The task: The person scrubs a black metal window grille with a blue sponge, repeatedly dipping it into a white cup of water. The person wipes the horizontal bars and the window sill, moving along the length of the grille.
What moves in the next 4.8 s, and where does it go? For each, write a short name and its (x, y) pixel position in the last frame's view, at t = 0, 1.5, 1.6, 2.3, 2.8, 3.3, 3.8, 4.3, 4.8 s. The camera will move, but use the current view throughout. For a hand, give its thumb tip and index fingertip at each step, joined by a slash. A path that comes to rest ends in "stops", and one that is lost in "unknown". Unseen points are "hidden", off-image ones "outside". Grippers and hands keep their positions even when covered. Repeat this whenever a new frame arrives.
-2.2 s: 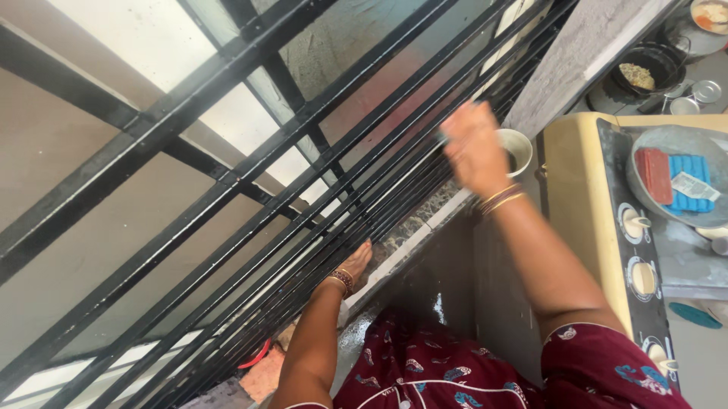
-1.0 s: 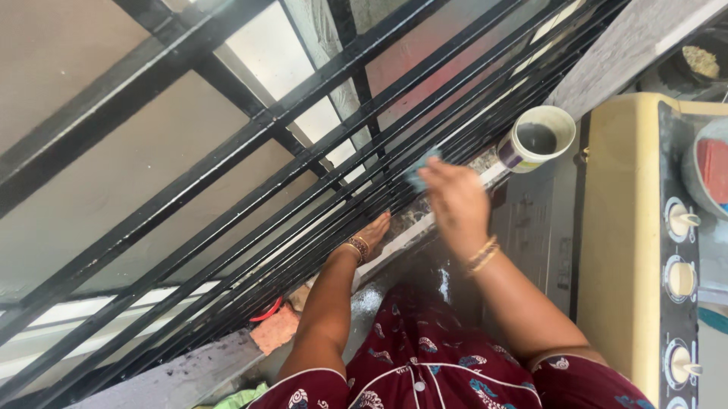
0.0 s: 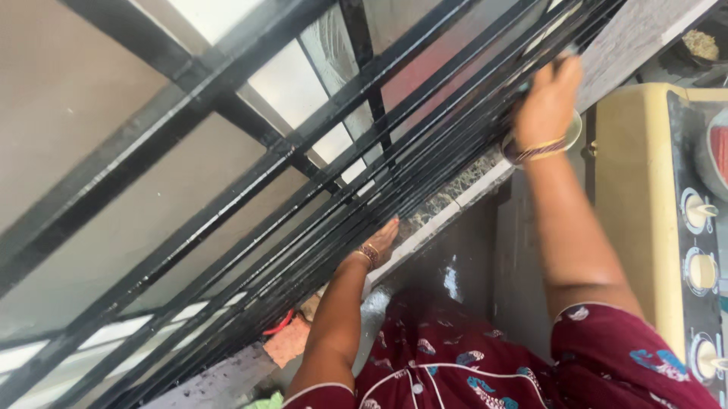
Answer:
small blue sponge: (562, 57) (461, 153) (491, 134) (456, 161) (473, 146) (420, 188) (396, 208) (397, 211) (399, 215)
right hand: (541, 64)/(548, 54) (446, 170)/(458, 171) (469, 150)/(478, 143) (461, 177)/(455, 159) (462, 171)/(461, 151) (427, 195)/(421, 183) (398, 213)/(389, 202) (390, 206)/(391, 207) (403, 218)/(399, 208)

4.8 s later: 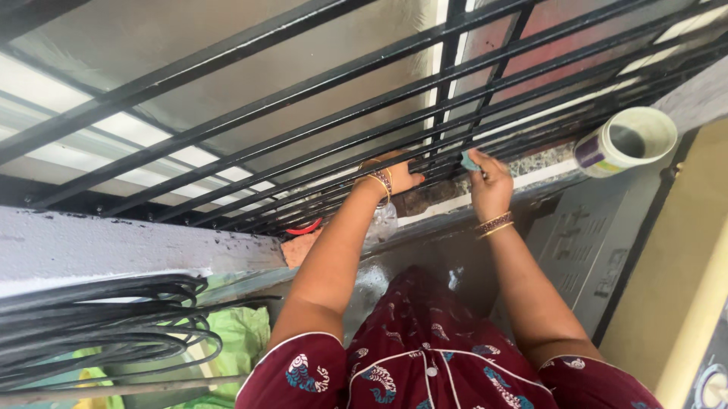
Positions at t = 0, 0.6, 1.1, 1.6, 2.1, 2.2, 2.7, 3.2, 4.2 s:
small blue sponge: (470, 161) (478, 175) (507, 181) (667, 73) hidden hidden hidden hidden hidden
left hand: (423, 181)/(414, 163) (424, 175)/(414, 162) (424, 177)/(418, 162) (421, 171)/(414, 162) (419, 175)/(410, 161) (420, 174)/(412, 163) (424, 172)/(416, 165) (427, 174)/(419, 169) (395, 220)/(388, 185)
right hand: (472, 166)/(472, 154) (476, 198)/(474, 175) (508, 190)/(511, 187) (641, 98)/(646, 85) (628, 104)/(643, 115) (632, 94)/(646, 107) (613, 78)/(617, 102) (607, 99)/(632, 111) (537, 219)/(544, 207)

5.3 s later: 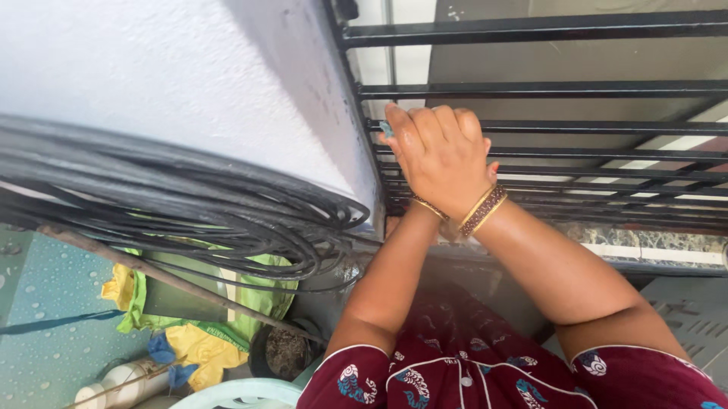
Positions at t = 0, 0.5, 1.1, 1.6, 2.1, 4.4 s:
small blue sponge: (387, 128) (678, 135) (609, 186) (459, 78) (410, 84) hidden
left hand: (492, 157)/(472, 121) (482, 155)/(473, 136) (480, 134)/(466, 120) (471, 124)/(462, 109) (449, 124)/(445, 102) (459, 120)/(455, 114)
right hand: (391, 142)/(393, 105) (660, 140)/(676, 125) (613, 178)/(611, 159) (446, 91)/(457, 56) (422, 101)/(431, 78) outside

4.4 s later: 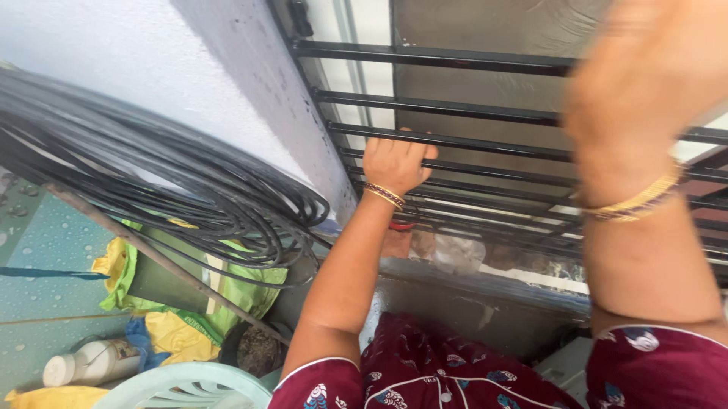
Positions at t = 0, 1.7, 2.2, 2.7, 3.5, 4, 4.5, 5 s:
small blue sponge: hidden (709, 107) hidden hidden (609, 224) (511, 224) (474, 237) (454, 148)
left hand: (428, 141)/(423, 135) (425, 137)/(418, 139) (456, 161)/(449, 153) (495, 162)/(482, 149) (512, 170)/(512, 153) (500, 236)/(489, 230) (454, 220)/(458, 226) (444, 169)/(438, 143)
right hand: (639, 25)/(626, 24) (720, 107)/outside unknown

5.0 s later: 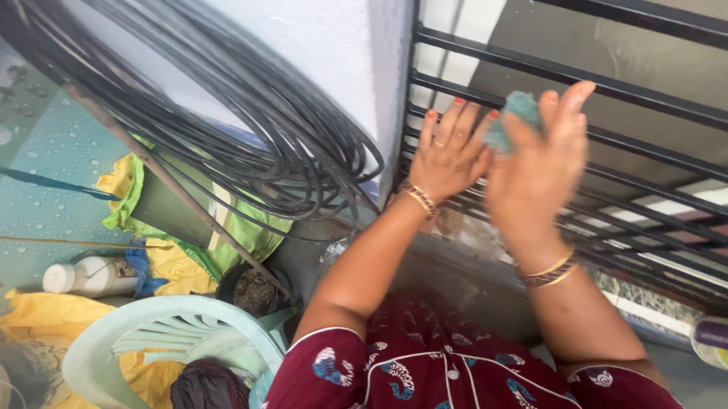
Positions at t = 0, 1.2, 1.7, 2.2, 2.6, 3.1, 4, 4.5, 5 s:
small blue sponge: (513, 120) (573, 143) (387, 106) (395, 74) (396, 62) (392, 13) (426, 157) (408, 93) (405, 103)
left hand: (483, 147)/(484, 119) (472, 148)/(475, 121) (450, 136)/(455, 115) (470, 135)/(463, 109) (469, 155)/(470, 130) (472, 133)/(466, 93) (482, 164)/(480, 121) (427, 239)/(430, 209) (420, 247)/(425, 224)
right hand: (507, 138)/(515, 124) (573, 151)/(588, 131) (400, 116)/(405, 102) (361, 126)/(370, 81) (381, 131)/(376, 118) (383, 84)/(389, 63) (429, 165)/(453, 147) (390, 136)/(408, 91) (390, 144)/(417, 72)

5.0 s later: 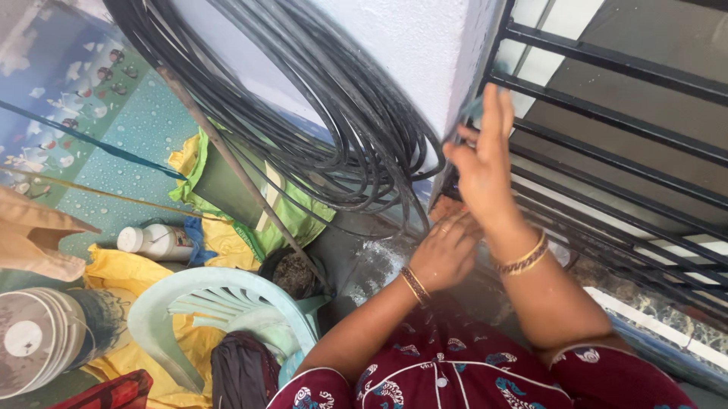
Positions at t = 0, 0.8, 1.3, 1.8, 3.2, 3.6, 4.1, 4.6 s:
small blue sponge: (478, 106) (464, 126) (457, 136) (452, 154) (452, 167) (514, 186) (476, 166) (659, 256)
left hand: (469, 252)/(477, 230) (485, 94)/(489, 57) (471, 73)/(481, 45) (468, 79)/(472, 58) (473, 87)/(491, 69) (485, 90)/(506, 69) (492, 80)/(504, 73) (496, 73)/(506, 67)
right hand: (456, 145)/(496, 75) (438, 154)/(456, 107) (426, 183)/(437, 141) (436, 172)/(454, 132) (453, 174)/(460, 151) (503, 205)/(519, 181) (483, 179)/(491, 166) (654, 264)/(668, 254)

